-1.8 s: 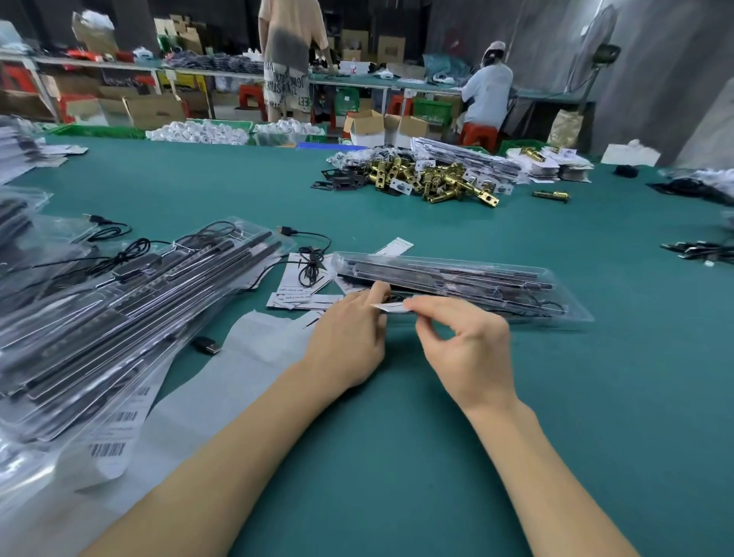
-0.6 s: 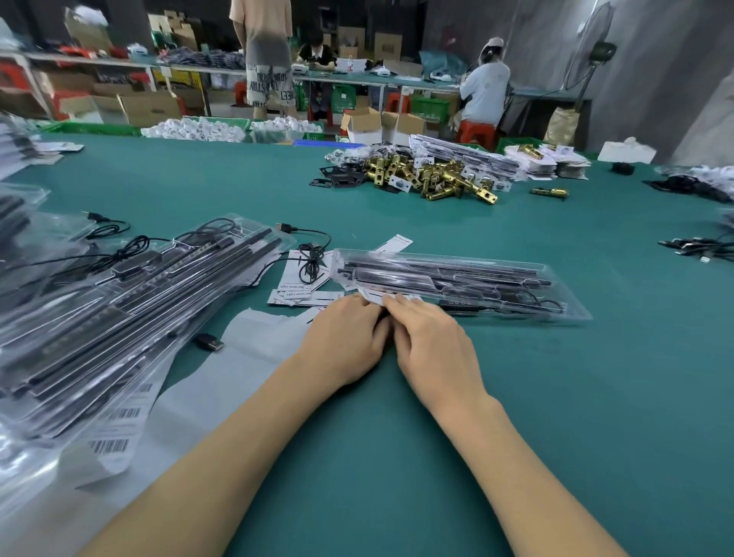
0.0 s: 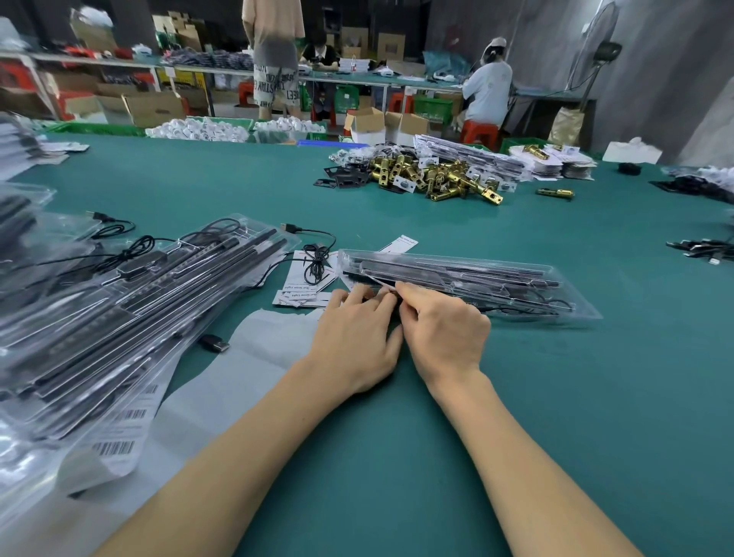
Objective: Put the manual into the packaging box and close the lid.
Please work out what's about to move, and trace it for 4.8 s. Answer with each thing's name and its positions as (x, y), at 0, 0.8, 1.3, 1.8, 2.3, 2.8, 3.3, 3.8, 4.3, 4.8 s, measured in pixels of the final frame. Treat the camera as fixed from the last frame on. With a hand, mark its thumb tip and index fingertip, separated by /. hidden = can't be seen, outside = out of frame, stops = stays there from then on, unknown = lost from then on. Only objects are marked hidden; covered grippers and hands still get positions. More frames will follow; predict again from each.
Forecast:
white paper manual: (381, 284) (378, 290) (385, 292) (384, 293) (390, 293) (385, 296) (391, 294) stops
left hand: (399, 319)/(393, 297) (382, 317)/(378, 322) (367, 326)/(385, 295) (362, 321)/(362, 289) (365, 317)/(364, 286) (373, 324)/(376, 293) (378, 313)/(393, 283) (372, 315)/(390, 291) (350, 310)/(367, 288) (336, 308)/(361, 295)
right hand: (401, 307)/(396, 292) (397, 321)/(384, 289) (386, 325)/(374, 284) (383, 323)/(374, 288) (376, 320)/(392, 283) (381, 320)/(397, 284) (387, 320)/(399, 286) (383, 321)/(391, 277) (371, 318)/(374, 281) (364, 321)/(378, 281)

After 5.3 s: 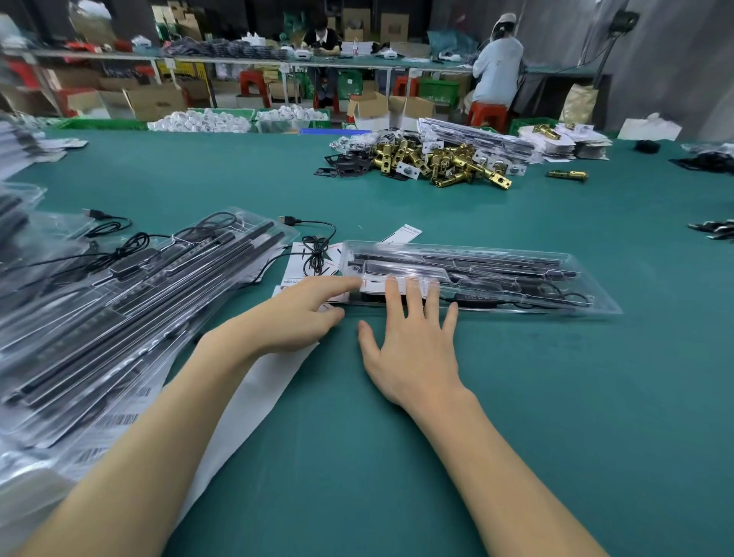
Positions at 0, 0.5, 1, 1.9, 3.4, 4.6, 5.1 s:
left hand: (335, 307)/(361, 279) (360, 314)/(368, 282) (371, 309)/(376, 280) (353, 282)/(359, 261) (367, 291)/(355, 276) (356, 298)/(356, 285) (371, 306)/(358, 294)
right hand: (363, 318)/(392, 271) (367, 314)/(404, 271) (373, 317)/(403, 273) (360, 316)/(390, 278) (370, 321)/(391, 274) (400, 333)/(424, 292) (415, 334)/(425, 301)

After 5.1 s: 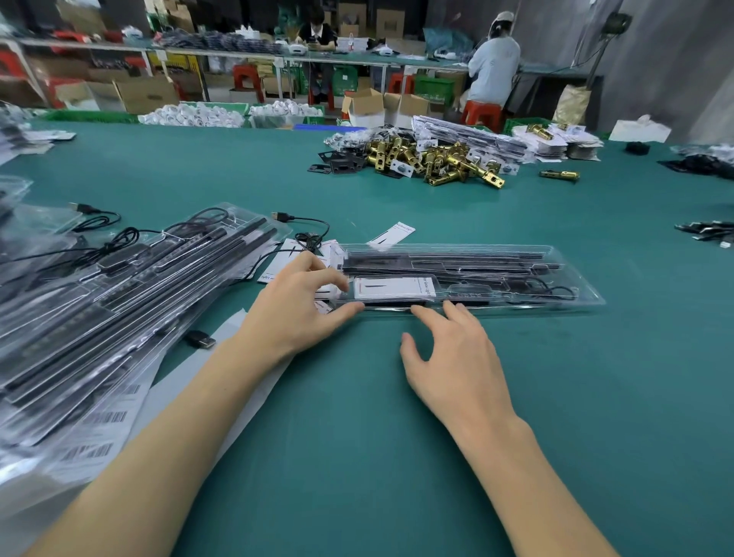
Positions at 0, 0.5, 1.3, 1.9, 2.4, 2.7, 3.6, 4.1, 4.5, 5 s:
white paper manual: (395, 288) (395, 288) (387, 284) (384, 266) (353, 241) (338, 251) (343, 270) (348, 271) (337, 268) (266, 243)
clear plastic packaging box with lamp parts: (467, 277) (465, 275) (454, 257) (441, 251) (433, 220) (426, 235) (414, 241) (416, 244) (412, 240) (353, 222)
left hand: (363, 303)/(351, 291) (347, 285)/(349, 293) (336, 283)/(330, 266) (361, 259)/(339, 239) (329, 239)/(328, 242) (373, 249)/(371, 252) (401, 278)/(404, 272) (406, 279)/(406, 270) (397, 274)/(406, 263) (329, 234)/(351, 234)
right hand: (407, 332)/(417, 299) (423, 314)/(424, 294) (427, 303)/(432, 294) (445, 285)/(449, 275) (445, 244)/(436, 249) (424, 264)/(428, 257) (412, 269)/(417, 270) (416, 271)/(417, 271) (410, 268)/(410, 268) (476, 250)/(469, 248)

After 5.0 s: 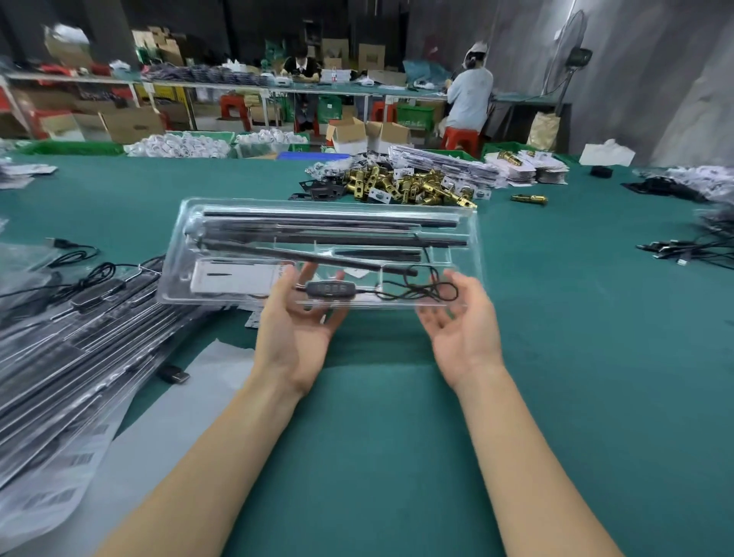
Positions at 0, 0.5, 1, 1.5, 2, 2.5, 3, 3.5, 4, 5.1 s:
white paper manual: (237, 278) (230, 284) (237, 291) (233, 282) (298, 223) (385, 145) (460, 265) (462, 285) (462, 285) (505, 303)
clear plastic packaging box with lamp parts: (325, 254) (318, 258) (325, 265) (329, 264) (311, 232) (360, 244) (390, 286) (386, 290) (391, 287) (424, 308)
left hand: (301, 265)/(323, 265) (316, 285)/(307, 276) (332, 289)/(311, 284) (328, 286)/(318, 278) (320, 223)/(306, 216) (357, 223)/(371, 193) (321, 283)/(319, 294) (309, 292)/(310, 293) (289, 294)/(295, 298) (342, 328)/(342, 330)
right hand: (444, 276)/(436, 275) (442, 302)/(438, 277) (449, 305)/(446, 285) (454, 302)/(442, 282) (427, 261)/(435, 243) (373, 210)/(364, 197) (443, 282)/(440, 290) (404, 311)/(397, 308) (440, 302)/(437, 308) (457, 320)/(461, 341)

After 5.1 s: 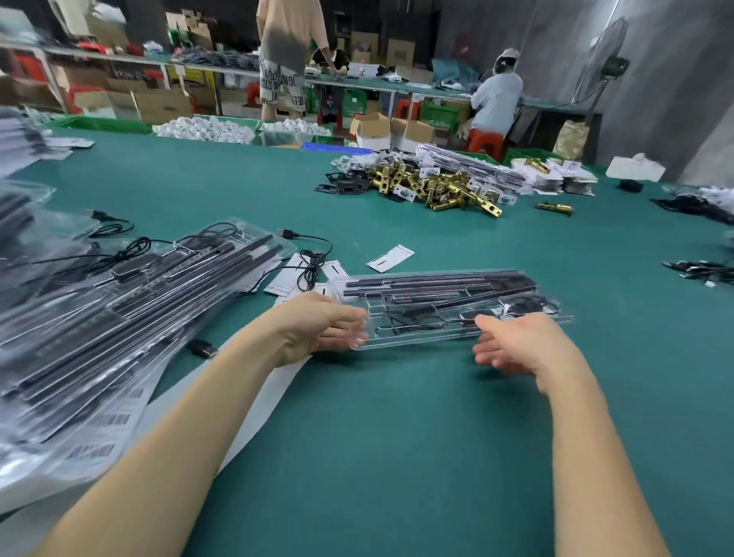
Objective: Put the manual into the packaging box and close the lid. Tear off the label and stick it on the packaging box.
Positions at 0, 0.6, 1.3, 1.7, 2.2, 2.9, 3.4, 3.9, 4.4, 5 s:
white paper manual: (530, 308) (535, 310) (531, 331) stops
clear plastic packaging box with lamp parts: (447, 307) (449, 298) (459, 316) stops
long barcode label sheet: (252, 408) (252, 408) (252, 408) (252, 408) (243, 431) (249, 419) (282, 366) (311, 337) (307, 340) (282, 365)
small barcode label: hidden hidden hidden hidden hidden hidden hidden hidden (327, 351) (336, 334)
left hand: (366, 319)/(365, 321) (367, 312)/(367, 306) (324, 259)/(328, 262) (312, 289)/(311, 293) (318, 287)/(312, 291) (342, 305)/(334, 297) (377, 236)/(360, 215) (346, 315)/(346, 289) (326, 264)/(317, 268) (321, 305)/(327, 291)
right hand: (478, 321)/(480, 342) (444, 300)/(439, 308) (433, 302)/(436, 329) (347, 329)/(339, 323) (281, 373)/(257, 354) (342, 315)/(349, 306) (301, 321)/(302, 321) (439, 251)/(433, 268) (312, 333)/(322, 314) (329, 306)/(329, 297)

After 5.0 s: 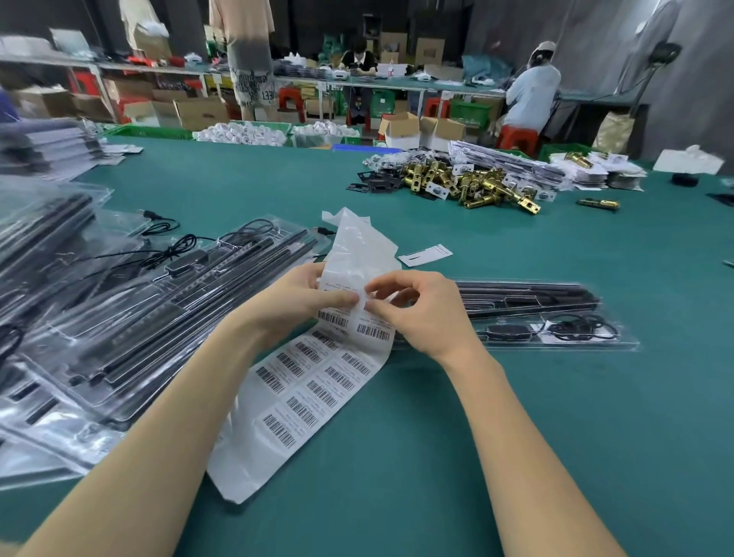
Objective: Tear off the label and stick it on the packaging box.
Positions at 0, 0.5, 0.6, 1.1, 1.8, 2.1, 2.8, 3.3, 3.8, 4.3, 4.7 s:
long barcode label sheet: (327, 356) (326, 360) (325, 361) (299, 380) (333, 388) (333, 388) (335, 394) (287, 349) (281, 350) stops
small barcode label: (373, 330) (371, 332) (369, 333) (348, 322) (329, 333) (426, 291) (441, 294) (441, 291) (419, 313) (422, 318) (425, 320)
left hand: (358, 301)/(364, 287) (357, 294)/(363, 290) (355, 293)/(361, 284) (311, 352)/(299, 312) (328, 222)/(340, 237) (374, 260)/(374, 263) (396, 279)/(385, 299) (376, 286)/(369, 288) (419, 335)/(410, 300) (420, 342)/(415, 318) (423, 344)/(417, 326)
right hand: (366, 301)/(366, 293) (364, 307)/(368, 304) (363, 308)/(370, 306) (351, 314)/(355, 309) (330, 322)/(331, 317) (419, 281)/(427, 275) (451, 286)/(455, 284) (455, 283)/(462, 285) (430, 302)/(440, 303) stops

